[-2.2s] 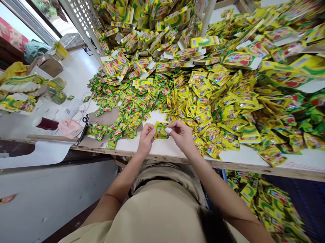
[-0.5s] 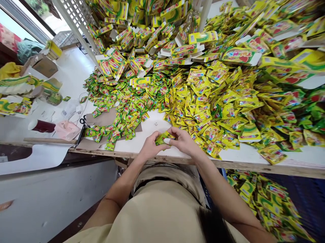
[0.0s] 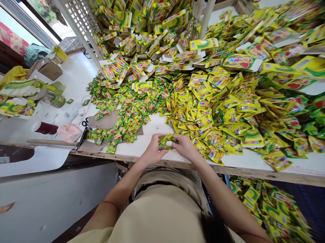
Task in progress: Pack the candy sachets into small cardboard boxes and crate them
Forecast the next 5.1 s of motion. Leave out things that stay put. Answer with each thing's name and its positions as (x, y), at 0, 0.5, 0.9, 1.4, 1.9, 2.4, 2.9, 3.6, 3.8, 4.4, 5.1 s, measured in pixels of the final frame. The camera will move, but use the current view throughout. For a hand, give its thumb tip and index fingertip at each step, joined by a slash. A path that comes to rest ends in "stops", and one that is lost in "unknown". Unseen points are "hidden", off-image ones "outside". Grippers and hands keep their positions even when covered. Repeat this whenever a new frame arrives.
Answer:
bunch of yellow and green candy sachets: (167, 141) (164, 156) (163, 155) (187, 139) (187, 137) (181, 133) (176, 134) (172, 134) (172, 134) (171, 135) (168, 138)
small yellow candy box: (142, 86) (142, 85) (142, 85) (161, 133) (161, 136) (170, 139) (170, 143) (167, 146) (168, 145) (168, 146) (167, 148)
small yellow candy box: hidden hidden hidden (134, 122) (136, 128) stops
right hand: (167, 143)/(166, 143) (172, 159)/(166, 159) (170, 158)/(166, 158) (184, 143)/(185, 138) (183, 140)/(185, 135) (180, 136)/(184, 135) (177, 137)/(175, 131) (177, 138)/(173, 133) (178, 139)/(174, 135) (174, 139)/(173, 136) (176, 139)/(167, 138)

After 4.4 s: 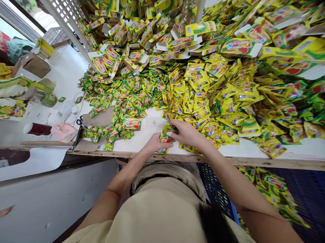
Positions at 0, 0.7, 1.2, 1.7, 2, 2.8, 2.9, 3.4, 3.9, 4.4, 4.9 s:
bunch of yellow and green candy sachets: (168, 130) (165, 133) (163, 138) hidden hidden hidden hidden hidden hidden hidden hidden
left hand: (175, 146)/(173, 140) (174, 145)/(173, 140) (174, 145)/(171, 141) (175, 146)/(171, 142) (174, 147)/(170, 142) (175, 150)/(171, 141) (175, 149)/(171, 141) (172, 146)/(168, 138) (172, 149)/(168, 139) (165, 138)/(166, 134) (166, 139)/(164, 137)
right hand: (171, 133)/(170, 130) (173, 133)/(164, 132) (174, 137)/(164, 138) (174, 140)/(167, 140) (173, 140)/(165, 137) (172, 143)/(171, 145) (171, 142)/(169, 144) (172, 136)/(171, 129) (170, 138)/(170, 138) (167, 139)/(169, 135) (168, 139)/(168, 138)

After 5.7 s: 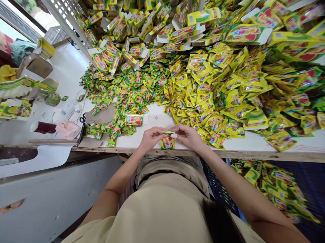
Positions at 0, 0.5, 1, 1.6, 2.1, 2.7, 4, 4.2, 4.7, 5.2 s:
small yellow candy box: (168, 141) (241, 169) hidden hidden hidden hidden hidden hidden hidden hidden
small yellow candy box: (134, 120) (134, 120) (134, 120) (134, 120) (134, 120) (134, 120) (159, 130) (161, 132) (166, 130) (167, 130)
bunch of yellow and green candy sachets: hidden hidden hidden (156, 133) (158, 134) (159, 138) (171, 124) (167, 126) (166, 121) (168, 120)
left hand: (166, 137)/(166, 133) (154, 128)/(154, 125) (135, 133)/(132, 129) (147, 135)/(146, 131) (155, 131)/(152, 132) (163, 140)/(156, 136) (164, 135)/(157, 122) (164, 137)/(160, 123) (175, 134)/(163, 122) (174, 135)/(161, 119)
right hand: (172, 136)/(171, 134) (225, 148)/(219, 147) (173, 131)/(166, 126) (174, 138)/(165, 133) (162, 134)/(165, 132) (165, 136)/(164, 135) (171, 125)/(173, 119) (172, 129)/(166, 123) (170, 116)/(166, 115) (174, 116)/(170, 115)

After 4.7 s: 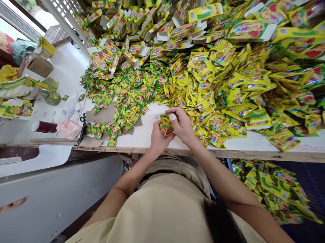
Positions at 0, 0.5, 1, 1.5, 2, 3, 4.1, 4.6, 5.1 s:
small yellow candy box: (166, 129) (167, 129) (166, 130) (167, 131) (169, 137) (170, 135) (169, 136) (169, 135) (165, 140)
bunch of yellow and green candy sachets: (166, 121) (168, 119) (166, 121) (166, 123) (170, 127) hidden hidden hidden hidden
left hand: (175, 134)/(163, 121) (174, 134)/(162, 119) (175, 136)/(162, 120) (175, 136)/(161, 120) (174, 137)/(170, 130) (174, 138)/(171, 131) (175, 144)/(175, 135) (176, 142)/(177, 136) (171, 141)/(168, 134)
right hand: (171, 115)/(166, 114) (174, 116)/(170, 115) (174, 118)/(169, 117) (176, 124)/(168, 121) (178, 124)/(168, 122) (179, 126)/(172, 129) (174, 133)/(172, 135) unknown

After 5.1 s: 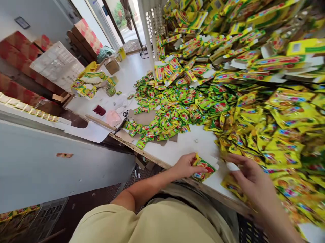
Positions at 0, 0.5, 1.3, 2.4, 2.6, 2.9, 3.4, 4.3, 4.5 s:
left hand: (211, 172)/(206, 163) (211, 174)/(209, 161) (202, 154)/(211, 161) (207, 161)/(206, 157) (210, 162)/(207, 158) (206, 159)/(204, 158) (202, 163)/(205, 159) (181, 141)/(181, 138) (181, 142)/(181, 139)

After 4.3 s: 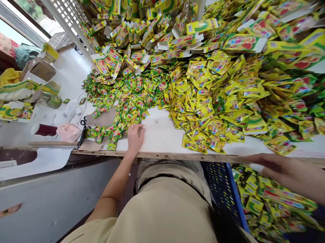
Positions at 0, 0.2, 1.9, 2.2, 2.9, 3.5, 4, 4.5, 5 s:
bunch of empty yellow candy boxes: hidden (146, 49) (132, 61) (141, 64) (150, 62) (150, 77) (149, 92) (144, 99) (144, 99)
left hand: (145, 129)/(145, 127) (146, 130)/(146, 128) (109, 50)/(103, 55) (109, 46)/(111, 53) (118, 48)/(119, 49) (132, 64)/(132, 62) (139, 91)/(138, 82) (140, 132)/(142, 132) (153, 129)/(152, 131)
right hand: (247, 166)/(239, 159) (203, 132)/(196, 127) (195, 72)/(192, 71) (190, 9)/(191, 3) (163, 29)/(162, 28) (161, 50)/(153, 48) (158, 77)/(154, 72) (165, 133)/(160, 129) (185, 134)/(184, 134)

